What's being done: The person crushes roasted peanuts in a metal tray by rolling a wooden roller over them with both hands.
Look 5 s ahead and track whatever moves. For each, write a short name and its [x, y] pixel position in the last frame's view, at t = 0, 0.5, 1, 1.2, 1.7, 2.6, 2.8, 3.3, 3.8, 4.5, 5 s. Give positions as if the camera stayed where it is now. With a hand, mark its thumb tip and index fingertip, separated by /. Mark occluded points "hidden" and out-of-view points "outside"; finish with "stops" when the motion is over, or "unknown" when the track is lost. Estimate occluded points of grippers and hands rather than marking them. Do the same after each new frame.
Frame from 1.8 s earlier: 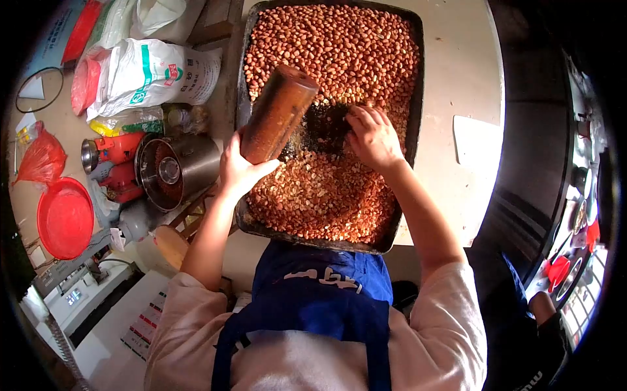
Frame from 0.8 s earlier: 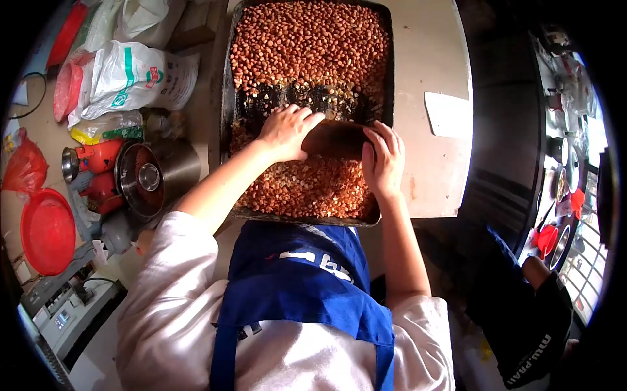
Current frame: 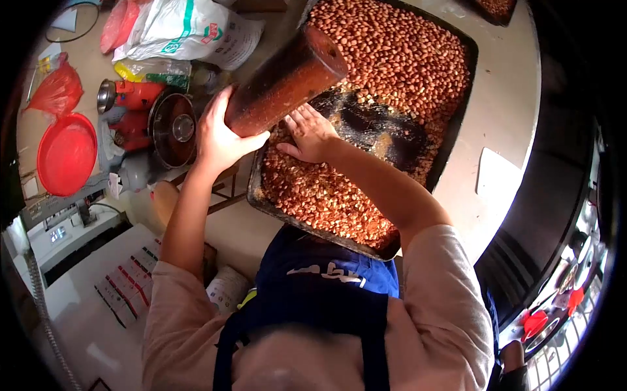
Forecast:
wooden roller: [282, 83] [322, 121] [371, 138] [369, 132] [347, 182] [364, 107] [364, 107] [364, 107] [364, 107] [321, 112] [318, 100]
left hand: [261, 132]/[233, 87] [297, 142]/[297, 93] [326, 150]/[341, 106] [323, 145]/[335, 100] [322, 168]/[348, 129] [356, 57]/[338, 21] [366, 87]/[355, 44] [357, 87]/[338, 47] [352, 102]/[335, 58] [341, 85]/[322, 44] [336, 75]/[314, 38]
right hand: [279, 147]/[285, 111] [303, 179]/[295, 147] [343, 190]/[335, 166] [399, 167]/[418, 149] [390, 198]/[396, 186] [413, 62]/[439, 44] [384, 75]/[408, 51] [400, 70]/[426, 59] [390, 88]/[414, 76] [375, 84]/[405, 66] [366, 81]/[399, 75]

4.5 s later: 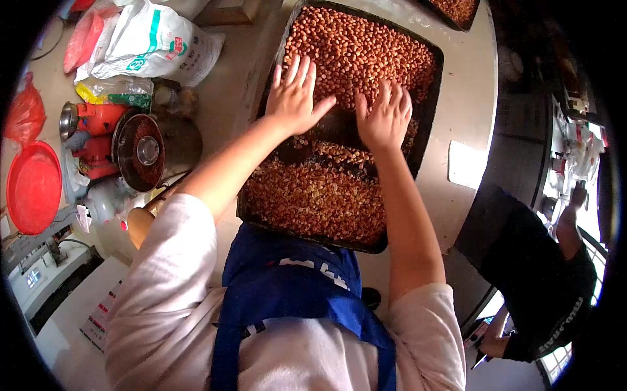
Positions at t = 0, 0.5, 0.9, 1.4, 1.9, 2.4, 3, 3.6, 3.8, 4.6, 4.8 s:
wooden roller: [335, 125] [326, 114] [320, 151] [381, 129] [371, 150] [385, 141] [325, 107] [315, 111] [325, 84] [317, 104] [318, 115]
left hand: [331, 98]/[311, 59] [325, 88]/[301, 53] [303, 161]/[312, 118] [368, 127]/[352, 79] [347, 199]/[348, 154] [360, 166]/[362, 119] [315, 114]/[301, 69] [305, 139]/[293, 96] [321, 63]/[297, 25] [318, 139]/[308, 87] [298, 129]/[310, 87]
right hand: [362, 95]/[387, 78] [350, 92]/[378, 85] [339, 167]/[354, 129] [378, 112]/[406, 88] [368, 180]/[393, 161] [369, 156]/[396, 132] [328, 111]/[354, 82] [328, 138]/[347, 112] [346, 58]/[375, 52] [324, 126]/[353, 98] [335, 134]/[351, 100]

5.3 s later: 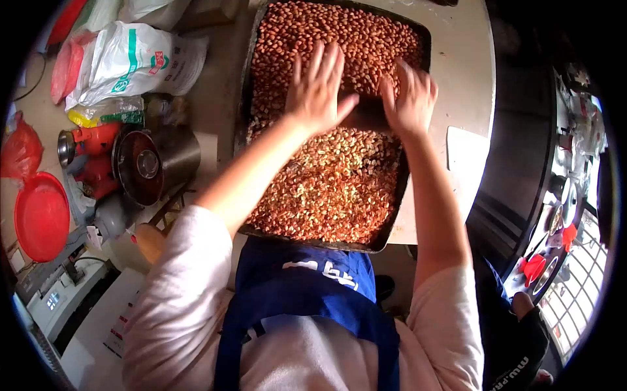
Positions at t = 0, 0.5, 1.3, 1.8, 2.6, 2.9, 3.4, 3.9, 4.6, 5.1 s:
wooden roller: [362, 111] [359, 139] [336, 131] [301, 84] [318, 110] [321, 102] [355, 145] [365, 110] [359, 130] [364, 120]
left hand: [358, 93]/[342, 48] [353, 178]/[350, 131] [308, 146]/[323, 106] [289, 47]/[256, 15] [316, 120]/[299, 67] [327, 100]/[301, 47] [340, 175]/[342, 139] [364, 128]/[347, 81] [359, 172]/[353, 128] [357, 139]/[357, 100]
right hand: [381, 79]/[399, 59] [369, 154]/[390, 129] [359, 149]/[364, 108] [311, 46]/[338, 10] [329, 106]/[356, 88] [329, 88]/[363, 63] [371, 163]/[384, 134] [373, 107]/[393, 87] [373, 142]/[392, 116] [372, 131]/[393, 97]

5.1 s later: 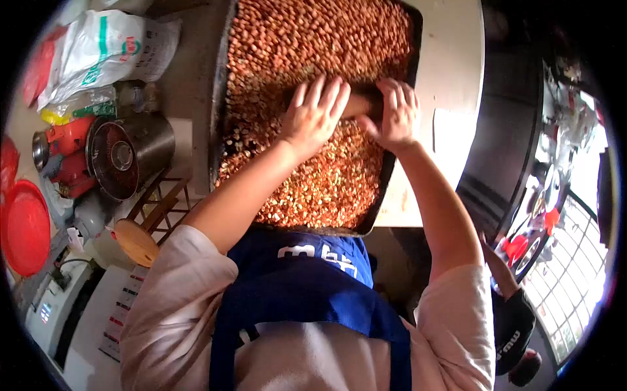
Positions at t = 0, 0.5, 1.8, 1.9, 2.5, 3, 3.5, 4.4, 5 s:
wooden roller: [351, 102] [280, 97] [284, 84] [280, 107] [275, 93] [285, 72] [292, 87] [340, 97] [347, 96]
left hand: [343, 121]/[344, 81] [269, 119]/[251, 76] [249, 98]/[264, 57] [242, 122]/[257, 77] [277, 94]/[249, 43] [281, 69]/[253, 23] [288, 103]/[265, 53] [330, 124]/[323, 74] [339, 113]/[328, 65]
right hand: [360, 113]/[383, 78] [293, 118]/[306, 81] [307, 109]/[313, 66] [302, 131]/[311, 86] [287, 79]/[321, 41] [302, 45]/[328, 7] [315, 78]/[334, 64] [350, 112]/[374, 82] [359, 100]/[384, 79]

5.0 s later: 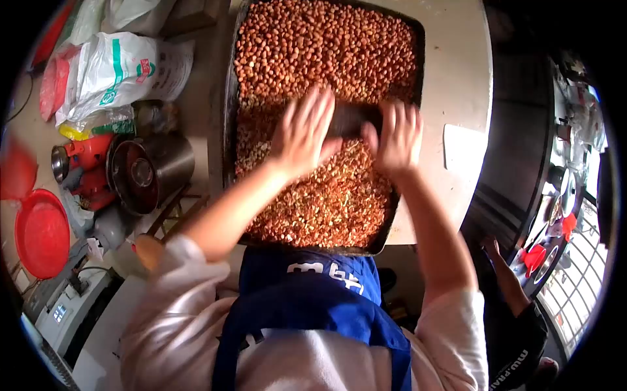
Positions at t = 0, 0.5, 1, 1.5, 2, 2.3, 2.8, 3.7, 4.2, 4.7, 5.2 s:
wooden roller: [351, 120] [353, 120] [354, 130] [360, 99] [359, 87] [358, 102] [294, 80] [294, 96] [314, 95] [290, 127] [306, 99]
left hand: [344, 138]/[331, 91] [349, 153]/[340, 109] [345, 168]/[336, 120] [361, 105]/[344, 56] [365, 66]/[335, 20] [332, 120]/[342, 78] [280, 59]/[248, 20] [292, 104]/[262, 50] [317, 99]/[293, 44] [276, 152]/[267, 115] [302, 102]/[274, 48]
right hand: [364, 124]/[387, 100] [367, 130]/[387, 101] [365, 148]/[386, 118] [374, 91]/[392, 78] [371, 64]/[400, 50] [380, 124]/[386, 83] [303, 49]/[329, 13] [306, 79]/[337, 51] [322, 84]/[354, 54] [307, 148]/[309, 113] [315, 89]/[343, 66]

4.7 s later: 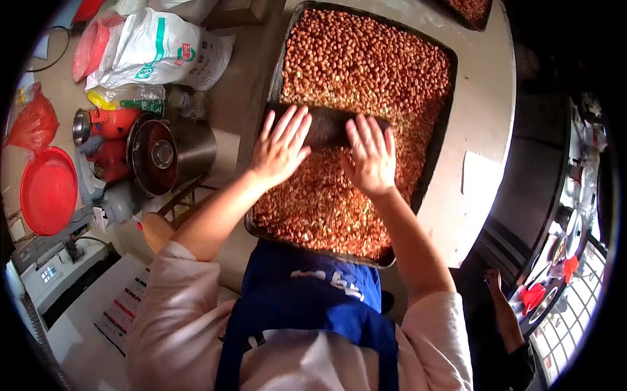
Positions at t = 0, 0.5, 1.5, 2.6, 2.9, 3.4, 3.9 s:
wooden roller: [328, 128] [347, 105] [390, 109] [398, 103] [395, 108] [328, 109] [333, 108]
left hand: [310, 151]/[310, 112] [343, 107]/[325, 53] [385, 107]/[372, 59] [390, 99]/[382, 60] [393, 119]/[386, 68] [309, 131]/[307, 89] [332, 130]/[313, 78]
right hand: [340, 151]/[349, 117] [357, 97]/[383, 81] [406, 94]/[431, 75] [410, 90]/[433, 76] [398, 105]/[424, 90] [333, 130]/[351, 92] [332, 123]/[364, 87]

